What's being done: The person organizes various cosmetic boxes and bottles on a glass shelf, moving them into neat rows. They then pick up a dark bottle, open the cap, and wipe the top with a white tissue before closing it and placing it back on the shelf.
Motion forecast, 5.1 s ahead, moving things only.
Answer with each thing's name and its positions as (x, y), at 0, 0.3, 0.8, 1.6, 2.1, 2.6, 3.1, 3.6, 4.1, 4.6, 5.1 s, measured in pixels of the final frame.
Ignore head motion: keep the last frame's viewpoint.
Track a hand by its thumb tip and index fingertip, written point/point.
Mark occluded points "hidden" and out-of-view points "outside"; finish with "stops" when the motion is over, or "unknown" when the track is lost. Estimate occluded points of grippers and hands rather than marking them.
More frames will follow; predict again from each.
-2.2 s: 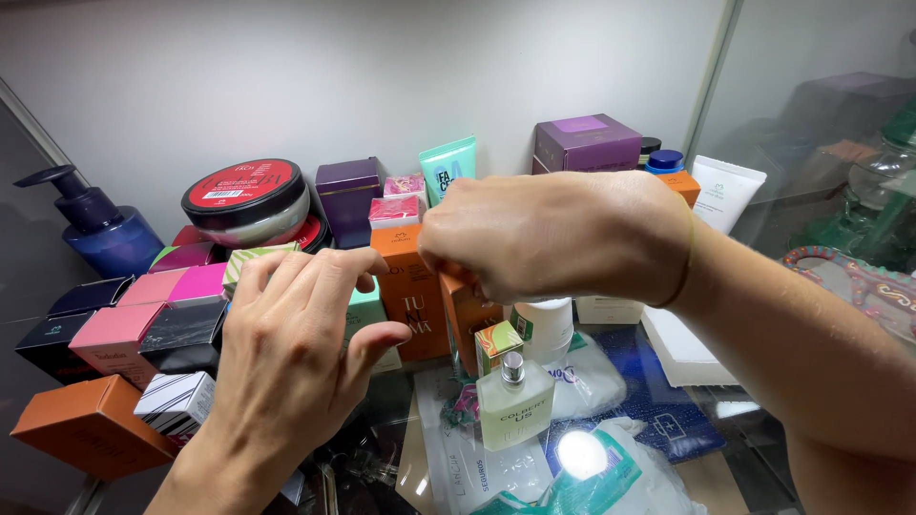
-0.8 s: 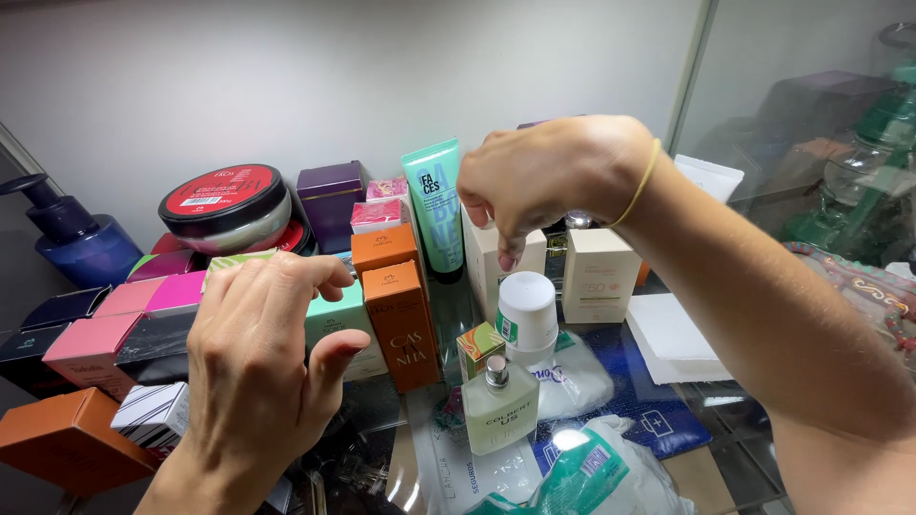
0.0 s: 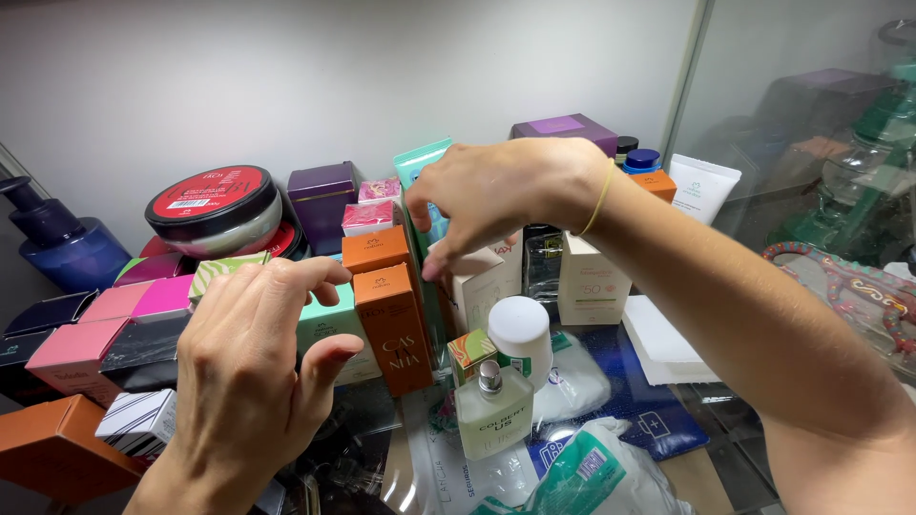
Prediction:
slim cream carton: (477, 286) (456, 282) (440, 275) (447, 272) stops
white roll-on deodorant with green label: (521, 340) (521, 340) (521, 340) (520, 359) (460, 257) (327, 428) (340, 401) (358, 383) stops
small green and orange patterned box: (472, 358) (472, 358) (472, 358) (472, 358) (472, 358) (472, 358) (472, 358) (472, 358) (471, 364) (359, 238) (333, 229)
left hand: (349, 347)/(337, 287) (350, 346)/(337, 289) (360, 354)/(349, 295) (360, 352)/(344, 304) (283, 346)/(231, 245) (171, 335)/(198, 228) (232, 346)/(229, 239) (288, 306)/(246, 278) (261, 269)/(249, 263) (341, 293)/(303, 245) (339, 262)/(342, 235)
right hand: (435, 278)/(433, 236) (477, 298)/(467, 246) (444, 268)/(415, 211) (524, 320)/(532, 322) (496, 282)/(461, 229) (344, 367)/(331, 408) (330, 374)/(324, 384) (488, 283)/(495, 315) (483, 338)/(497, 353) (365, 216)/(327, 203) (342, 166)/(316, 200)

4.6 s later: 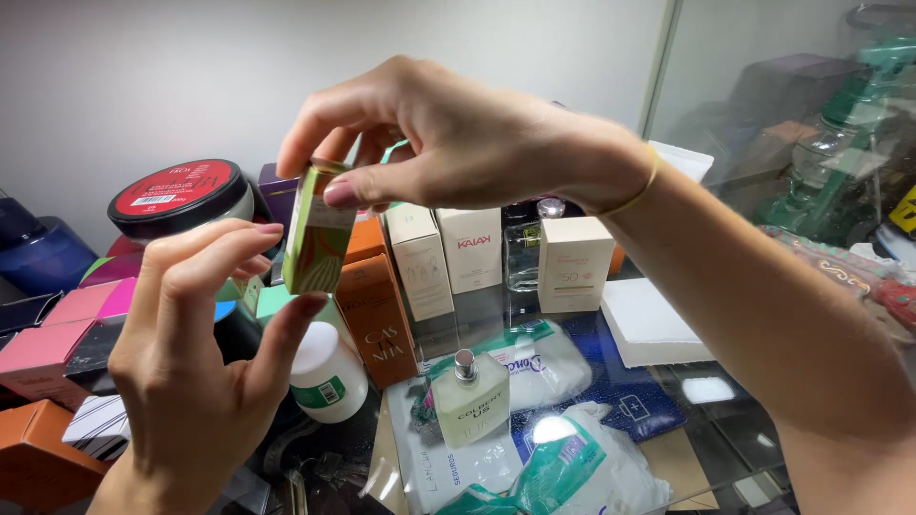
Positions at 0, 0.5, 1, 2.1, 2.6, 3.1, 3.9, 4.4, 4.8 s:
small green and orange patterned box: (319, 229) (297, 221) (287, 256) (286, 253) (296, 239) stops
cream Kaiak box: (471, 248) (471, 248) (471, 243) (488, 280) (443, 331) (438, 322) (426, 302) stops
peach and white sunscreen box: (453, 188) (453, 188) (453, 188) (453, 188) (453, 188) (453, 188) (453, 188) (453, 188) (461, 235)
left hand: (306, 285)/(264, 238) (306, 255)/(306, 227) (300, 296)/(268, 268) (271, 251)/(279, 237) (284, 255)/(285, 240) (356, 314)/(356, 264) (351, 326)/(357, 273) (376, 328)/(346, 257) (346, 301)/(325, 265)
right hand: (326, 207)/(285, 194) (305, 156)/(280, 192) (449, 231)/(450, 194) (498, 279)/(471, 229) (395, 304)/(396, 313) (431, 338)/(422, 269) (435, 300)/(399, 257) (441, 249)/(434, 202) (449, 189)/(450, 199)

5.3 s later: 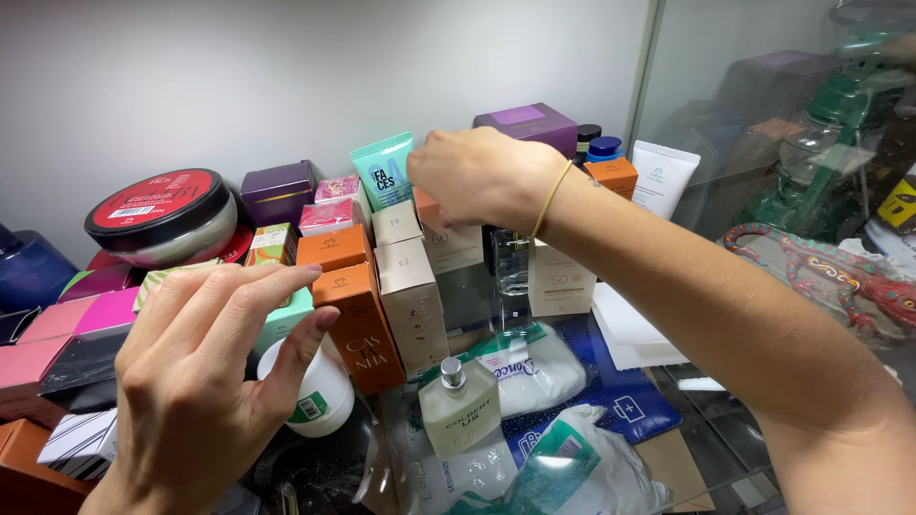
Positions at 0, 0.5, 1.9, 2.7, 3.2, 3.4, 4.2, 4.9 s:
peach and white sunscreen box: (449, 233) (356, 90) (253, 247) (252, 240) (252, 240) (252, 240) (248, 251) (247, 251)
purple box with lilac label: (525, 127) (525, 127) (525, 127) (520, 145) (499, 133) (385, 96) (265, 180) (231, 177)
left hand: (323, 306)/(305, 277) (236, 257)/(233, 248) (282, 287)/(226, 251) (281, 274)/(233, 246) (218, 250)/(212, 243) (165, 251)/(156, 224) (235, 270)/(240, 255) (234, 273)/(240, 251)
right hand: (455, 198)/(445, 191) (400, 79)/(356, 35) (276, 214)/(265, 212) (481, 149)/(494, 97) (479, 140)/(500, 102) (399, 128)/(405, 56) (294, 226)/(257, 152) (305, 190)/(273, 156)

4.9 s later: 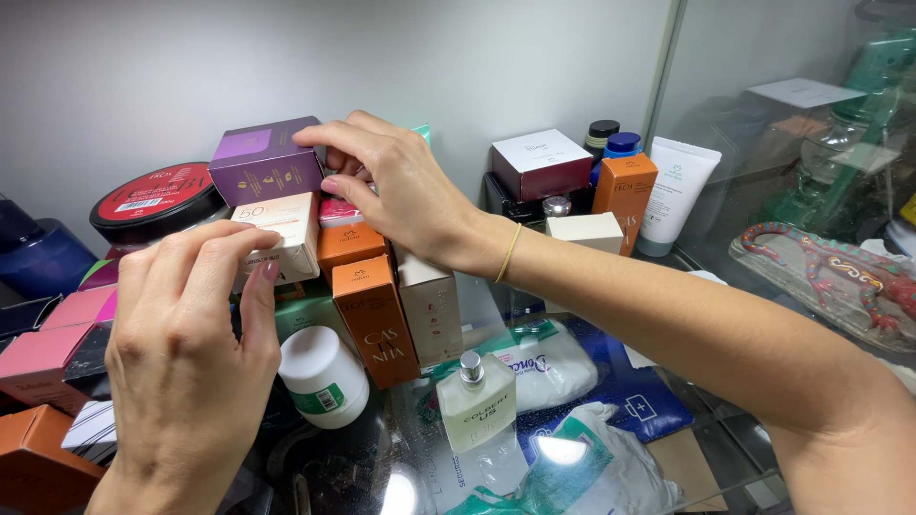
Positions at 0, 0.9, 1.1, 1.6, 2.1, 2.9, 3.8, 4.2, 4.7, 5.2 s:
peach and white sunscreen box: (278, 237) (271, 235) (269, 236) (276, 274) stops
maroon box with white top: (542, 162) (542, 162) (534, 169) (399, 71) (270, 209) (251, 210) (241, 205) stops
cream SPF 50 box: (582, 240) (582, 240) (582, 240) (582, 240) (582, 240) (582, 240) (582, 240) (573, 276) (580, 396) outside
left hand: (259, 260)/(266, 238) (246, 246)/(236, 222) (236, 245)/(230, 218) (235, 264)/(203, 203) (246, 273)/(227, 204) (249, 258)/(203, 192) (264, 255)/(243, 220) (279, 260)/(269, 238) (277, 263)/(276, 242) (213, 250)/(215, 225)
right hand: (328, 180)/(298, 144) (448, 155)/(522, 126) (484, 212)/(525, 131) (395, 103)/(405, 29) (244, 247)/(292, 199) (265, 216)/(280, 193) (506, 201)/(508, 191) (571, 257)/(574, 228) (608, 376)/(560, 349) (384, 476)/(357, 488)

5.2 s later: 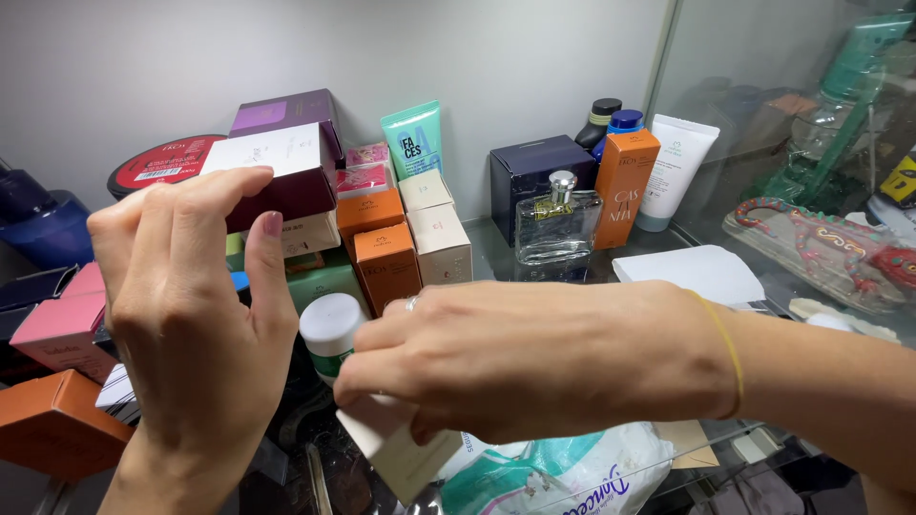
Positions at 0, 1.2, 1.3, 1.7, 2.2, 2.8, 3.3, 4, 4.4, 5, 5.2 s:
cream SPF 50 box: (401, 445) (403, 331) stops
clear glass perfume bottle: (557, 225) (551, 227) (552, 227) (550, 227) (582, 286) (587, 288) (587, 288) (587, 288) (587, 288) (557, 294) (528, 296)
navy blue box: (535, 175) (535, 175) (535, 175) (535, 175) (535, 175) (538, 193) (494, 226) (483, 216) (485, 207) stops
left hand: (257, 204)/(260, 179) (282, 213)/(289, 195) (284, 215)/(293, 199) (295, 215)/(304, 201) (293, 213)/(302, 198) (288, 211)/(297, 196) (298, 213)/(299, 195) (300, 215)/(305, 203) (306, 213)/(306, 204) (301, 214)/(305, 204) (297, 217)/(302, 204)
right hand: (425, 413)/(407, 417) (607, 202)/(567, 191) (589, 190)/(557, 170) (558, 198)/(559, 179) (596, 248)/(584, 237) (547, 205)/(513, 146) (552, 196)/(455, 202) (495, 233)/(446, 167) (502, 196)/(471, 147) (560, 266)/(554, 266) (534, 262)/(509, 266)

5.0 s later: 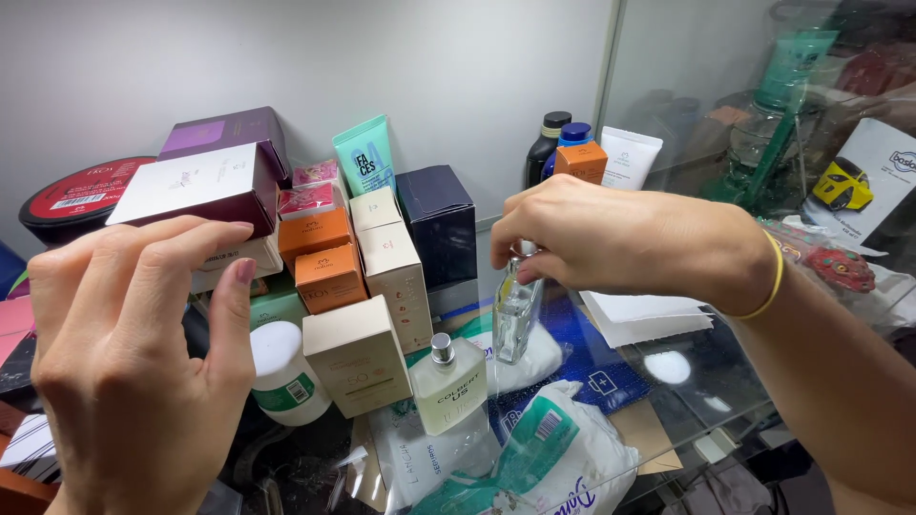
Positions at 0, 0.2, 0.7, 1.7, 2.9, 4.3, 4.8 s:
clear glass perfume bottle: (517, 309) (486, 313) (454, 300) stops
orange Ekos Castanha carton: (580, 164) (580, 164) (580, 164) (570, 217) (428, 189) stops
white cream tube: (627, 159) (627, 159) (627, 159) (627, 159) (627, 159) (575, 227) (487, 240)
left hand: (234, 243)/(236, 232) (229, 245)/(233, 231) (231, 245)/(235, 237) (246, 247)/(248, 242) (248, 248)/(257, 245) (254, 246)/(263, 248) (251, 246)/(264, 247)
right hand: (516, 281)/(511, 282) (490, 279)/(465, 284) (456, 273)/(428, 256) (611, 197)/(578, 184) (450, 196)/(427, 175) (577, 178)/(564, 191) (494, 188)/(489, 201)

